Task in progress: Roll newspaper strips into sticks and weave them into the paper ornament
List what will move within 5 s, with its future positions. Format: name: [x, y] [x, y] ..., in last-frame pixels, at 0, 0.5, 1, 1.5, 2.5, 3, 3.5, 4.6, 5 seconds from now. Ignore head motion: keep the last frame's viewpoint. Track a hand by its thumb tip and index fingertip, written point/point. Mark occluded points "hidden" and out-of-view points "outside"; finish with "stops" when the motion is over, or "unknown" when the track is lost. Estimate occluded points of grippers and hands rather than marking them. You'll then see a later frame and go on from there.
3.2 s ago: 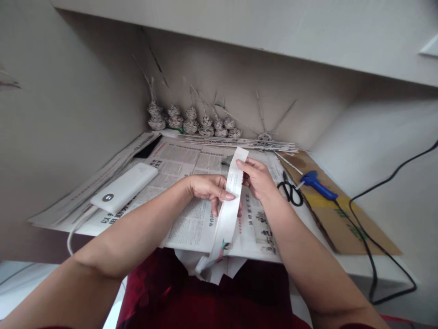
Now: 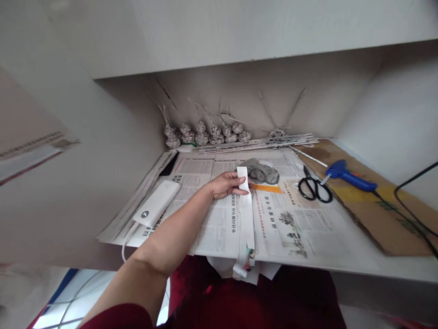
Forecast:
long newspaper strip: [246, 222] [245, 219] [243, 218] stops
crumpled grey cloth: [260, 172] [260, 172] [260, 172] [254, 168] [256, 171] [253, 165] stops
left hand: [244, 179]/[248, 181] [245, 179]/[249, 181] [244, 174]/[249, 179] stops

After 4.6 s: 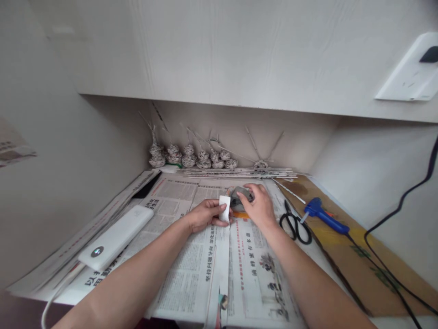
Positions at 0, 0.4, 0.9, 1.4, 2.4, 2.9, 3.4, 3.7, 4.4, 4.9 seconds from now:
long newspaper strip: [222, 259] [222, 259] [224, 258] [222, 261] [220, 262] [220, 264] [219, 264] [220, 266] [219, 267] [215, 265]
left hand: [227, 206]/[232, 211] [227, 205]/[232, 205] [228, 203]/[233, 207] [230, 206]/[236, 212] [233, 210]/[236, 215] [233, 212]/[237, 215] [233, 211]/[236, 215] [234, 211]/[238, 216] [237, 215]/[237, 220] [237, 214]/[236, 222]
right hand: [240, 195]/[244, 188] [238, 198]/[239, 194] [239, 197]/[237, 189] [232, 203]/[229, 208] [232, 205]/[229, 208] [232, 204]/[231, 208] [235, 199]/[230, 201] [232, 204]/[229, 207] [230, 204]/[230, 210] [229, 203]/[231, 210]

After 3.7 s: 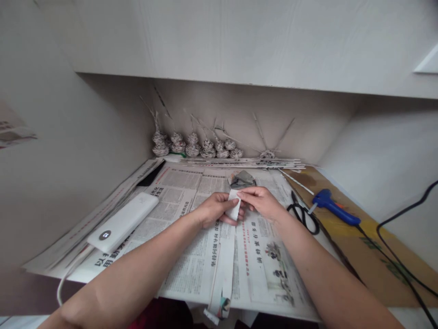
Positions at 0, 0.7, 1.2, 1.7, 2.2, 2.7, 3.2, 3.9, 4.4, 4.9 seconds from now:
right hand: [239, 193]/[235, 196] [237, 193]/[236, 199] [236, 192]/[237, 199] [237, 196]/[238, 198] [235, 195]/[238, 197] [233, 194]/[240, 197] [235, 191]/[241, 199] [237, 187]/[243, 196] [242, 183]/[239, 191] [237, 191]/[235, 198]

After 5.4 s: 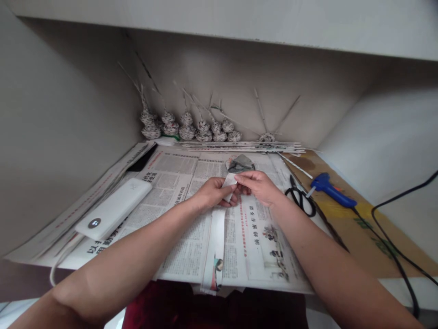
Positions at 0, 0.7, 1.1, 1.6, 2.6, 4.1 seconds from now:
right hand: [235, 177]/[233, 181] [235, 177]/[234, 183] [235, 177]/[233, 182] [234, 175]/[233, 181] [235, 172]/[236, 179] [251, 172]/[245, 171]

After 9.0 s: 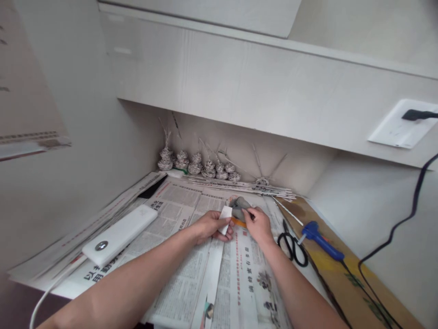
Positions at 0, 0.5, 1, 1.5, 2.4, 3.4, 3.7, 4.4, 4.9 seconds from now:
right hand: [243, 210]/[243, 214] [246, 212]/[242, 208] [245, 211]/[242, 209] [241, 211]/[241, 212] [245, 209]/[243, 215] [235, 216]/[228, 211] [234, 215]/[230, 216] stops

